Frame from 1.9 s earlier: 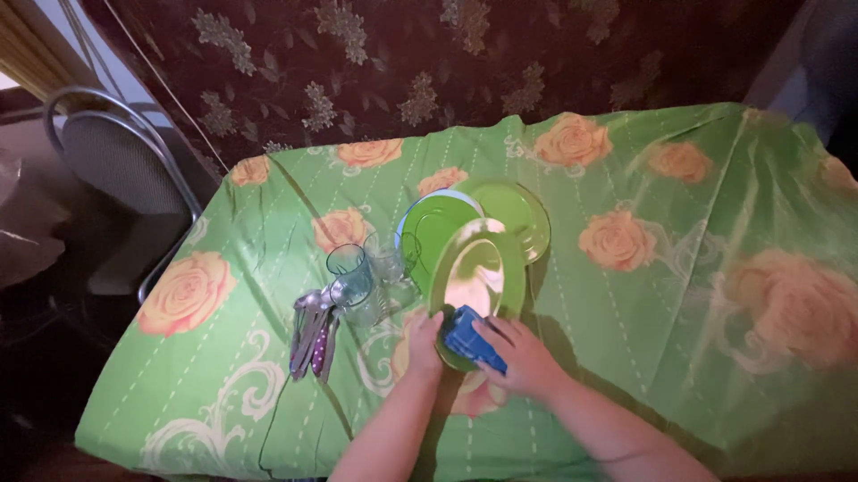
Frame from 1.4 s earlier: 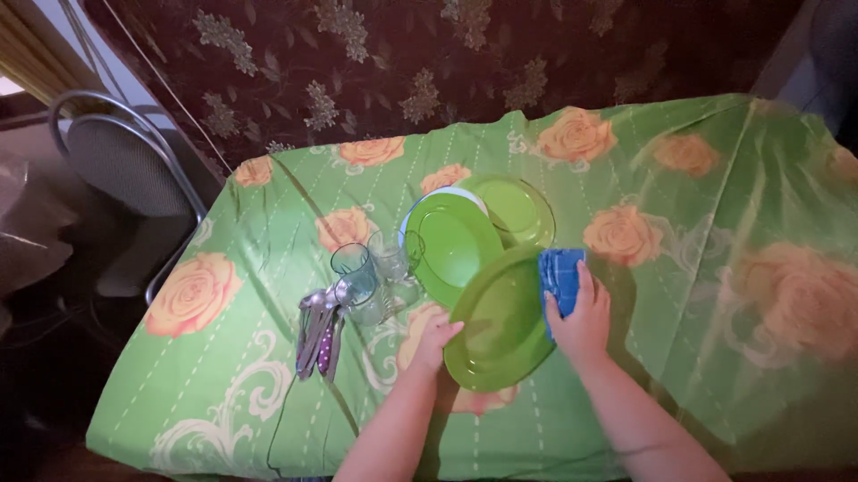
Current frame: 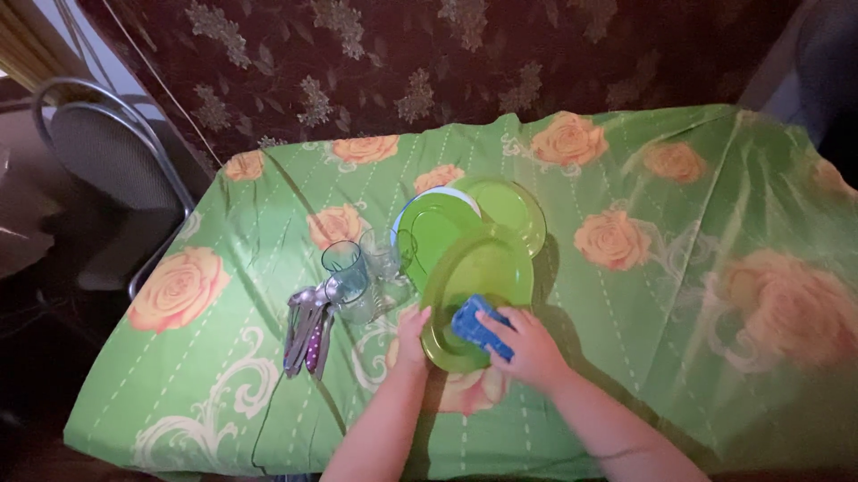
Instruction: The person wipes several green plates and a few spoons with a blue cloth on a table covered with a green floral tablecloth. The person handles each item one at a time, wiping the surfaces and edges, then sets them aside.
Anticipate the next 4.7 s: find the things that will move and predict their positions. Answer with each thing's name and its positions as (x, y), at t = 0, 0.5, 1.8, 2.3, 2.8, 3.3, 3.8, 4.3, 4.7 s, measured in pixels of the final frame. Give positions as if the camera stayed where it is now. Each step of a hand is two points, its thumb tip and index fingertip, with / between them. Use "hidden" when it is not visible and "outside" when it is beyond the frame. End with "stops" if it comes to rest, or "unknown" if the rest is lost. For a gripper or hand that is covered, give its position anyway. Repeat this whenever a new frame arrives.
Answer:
green oval plastic plate: (476, 297) (496, 323) (474, 266) (466, 248) (474, 247) (441, 219) (432, 212) (429, 207) (401, 200)
blue cloth: (481, 328) (542, 281) (523, 314) (505, 291) (525, 300) (525, 266) stops
left hand: (433, 304)/(441, 304) (453, 321)/(445, 320) (436, 317)/(434, 294) (444, 301)/(421, 287) (452, 314)/(429, 287) (434, 285)/(443, 252) (431, 269)/(446, 232) (436, 263)/(432, 234) (518, 321)/(525, 300)
right hand: (491, 350)/(480, 317) (536, 304)/(551, 270) (525, 316)/(529, 295) (504, 290)/(514, 268) (526, 299)/(529, 280) (527, 289)/(527, 259) (517, 277)/(513, 261) stops

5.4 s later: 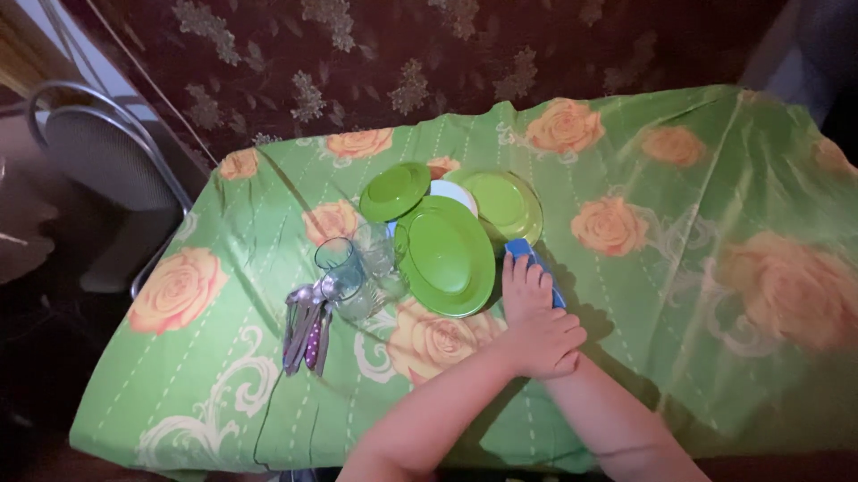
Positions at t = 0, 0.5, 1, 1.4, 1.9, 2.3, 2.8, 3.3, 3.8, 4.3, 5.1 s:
blue cloth: (523, 256) (523, 256) (523, 253) (522, 250) (522, 249) (520, 251) (523, 252) (528, 241) (478, 274) stops
metal spoon: hidden hidden hidden hidden hidden (297, 303) (293, 287) (398, 256) (465, 298) stops
left hand: (579, 357)/(569, 345) (574, 355)/(558, 342) (462, 292)/(452, 293) (299, 302)/(287, 304) (306, 310)/(295, 318) (305, 308)/(296, 317) (288, 307)/(284, 312) (407, 265)/(409, 258) (463, 298)/(471, 307) (466, 302)/(471, 310) (465, 306)/(471, 315)
right hand: (515, 268)/(508, 252) (512, 263)/(509, 253) (519, 268)/(511, 252) (519, 265)/(511, 250) (523, 273)/(514, 250) (524, 269)/(513, 250) (528, 279)/(520, 247) (525, 268)/(542, 236) (485, 295)/(475, 275) (485, 295)/(468, 282) (490, 286)/(467, 278)

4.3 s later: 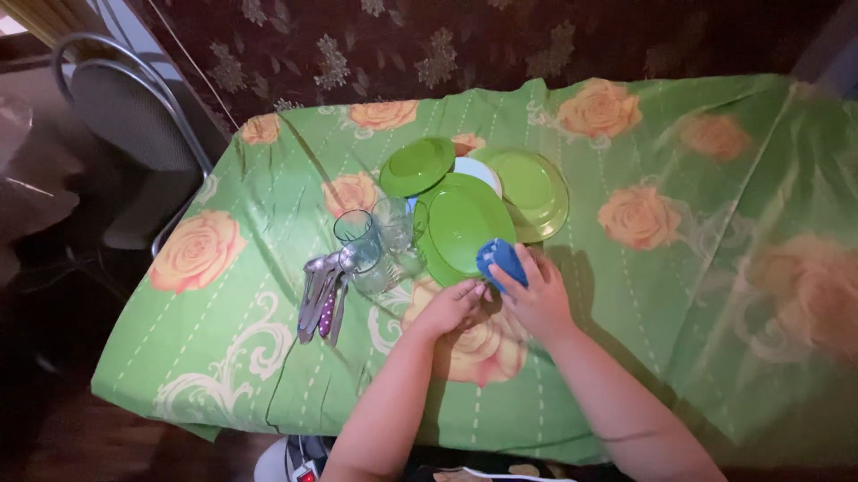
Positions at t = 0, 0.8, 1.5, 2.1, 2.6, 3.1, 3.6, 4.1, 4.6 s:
blue cloth: (500, 264) (503, 263) (540, 245) (487, 272) (532, 250) (534, 248) (486, 269) (545, 248) (520, 258)
metal spoon: (484, 285) (485, 288) (487, 268) (468, 283) (475, 260) (481, 266) (465, 284) (484, 269) (479, 283)
left hand: (484, 288)/(489, 296) (483, 292)/(488, 301) (475, 287)/(482, 295) (473, 286)/(481, 282) (466, 281)/(480, 285) (474, 285)/(480, 279) (467, 289)/(467, 285) (478, 289)/(477, 283) (476, 294)/(477, 286)
right hand: (504, 283)/(489, 269) (511, 274)/(488, 264) (538, 266)/(543, 235) (495, 297)/(482, 272) (530, 274)/(532, 243) (530, 273)/(531, 239) (495, 295)/(477, 267) (537, 269)/(553, 241) (516, 281)/(525, 242)

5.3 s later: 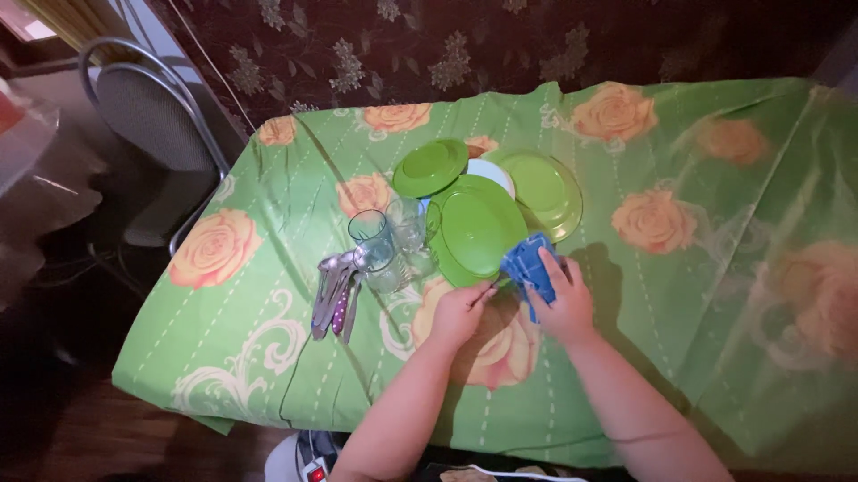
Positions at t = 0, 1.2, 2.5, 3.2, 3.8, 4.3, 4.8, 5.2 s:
blue cloth: (531, 269) (513, 272) (521, 268) (555, 263) (549, 255) (555, 254) (553, 253) (559, 262)
metal spoon: (493, 285) (482, 292) (486, 272) (416, 244) (419, 239) (347, 277) (338, 282) hidden
left hand: (494, 292)/(494, 286) (488, 298)/(490, 290) (485, 285)/(485, 278) (437, 268)/(426, 246) (435, 270)/(423, 246) (357, 301)/(359, 297) (369, 308)/(372, 300) (373, 300)/(377, 291)
right hand: (529, 288)/(541, 251) (514, 293)/(507, 261) (521, 294)/(526, 253) (545, 271)/(576, 232) (541, 268)/(570, 230) (548, 267)/(579, 230) (547, 268)/(577, 231) (552, 272)/(584, 235)

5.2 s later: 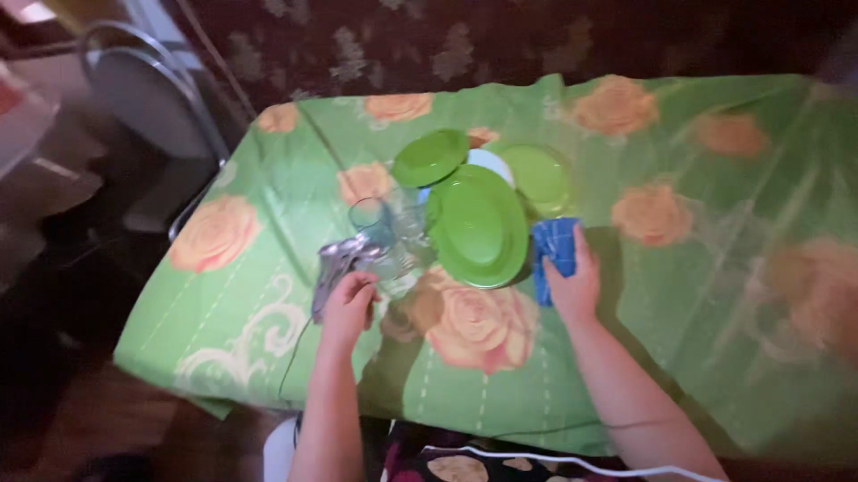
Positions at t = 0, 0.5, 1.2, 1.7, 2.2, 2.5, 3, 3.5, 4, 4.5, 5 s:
blue cloth: (554, 252) (553, 254) (554, 253) (554, 253) (553, 254) (554, 256) (544, 250) (536, 251) (528, 250) (517, 262) (565, 249)
metal spoon: hidden hidden hidden (326, 275) (325, 277) (355, 238) (499, 250) (493, 271) (488, 262) (484, 275) (486, 276)
left hand: (369, 288)/(374, 279) (377, 266)/(385, 260) (339, 283)/(324, 276) (345, 298)/(331, 294) (315, 296)/(312, 300) (370, 279)/(361, 273) (474, 277)/(478, 282) (478, 287)/(478, 291) (471, 283)/(473, 288) (475, 286)/(476, 289) (484, 289)/(475, 291)
right hand: (546, 261)/(578, 226) (545, 263)/(575, 224) (546, 258)/(577, 222) (545, 259)/(577, 222) (544, 260)/(577, 223) (544, 262)/(578, 224) (533, 268)/(560, 232) (531, 275)/(537, 238) (525, 270)/(529, 249) (521, 287)/(511, 249) (552, 262)/(584, 225)

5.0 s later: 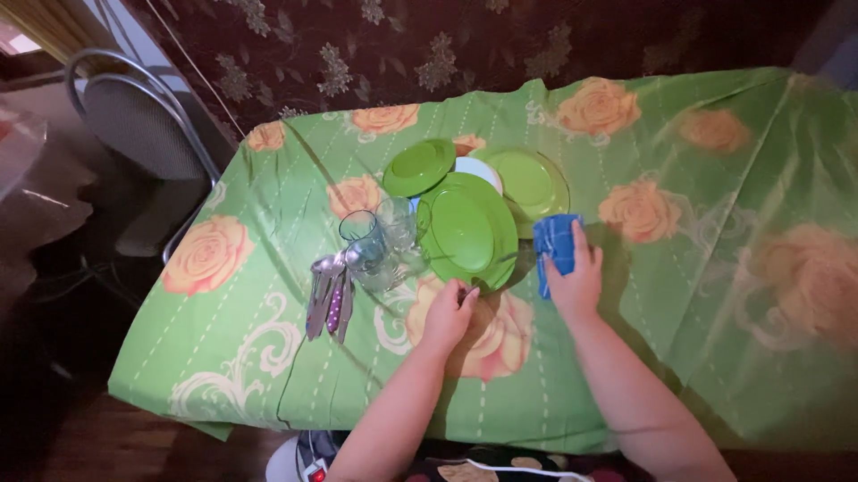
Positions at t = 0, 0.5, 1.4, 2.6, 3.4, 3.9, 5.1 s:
blue cloth: (556, 248) (516, 265) (495, 275) (529, 265) (487, 286) (488, 296) (507, 265)
metal spoon: (480, 278) (485, 267) (476, 291) (509, 279) (489, 261) (489, 260) (478, 267)
left hand: (478, 292)/(469, 294) (478, 294)/(480, 302) (477, 294)/(478, 297) (486, 304)/(490, 303) (468, 298)/(471, 301) (468, 298)/(472, 296) (474, 289)/(476, 287)
right hand: (545, 262)/(575, 223) (511, 288)/(527, 242) (497, 296)/(497, 255) (522, 278)/(541, 238) (491, 314)/(486, 275) (489, 317)/(485, 274) (507, 289)/(502, 255)

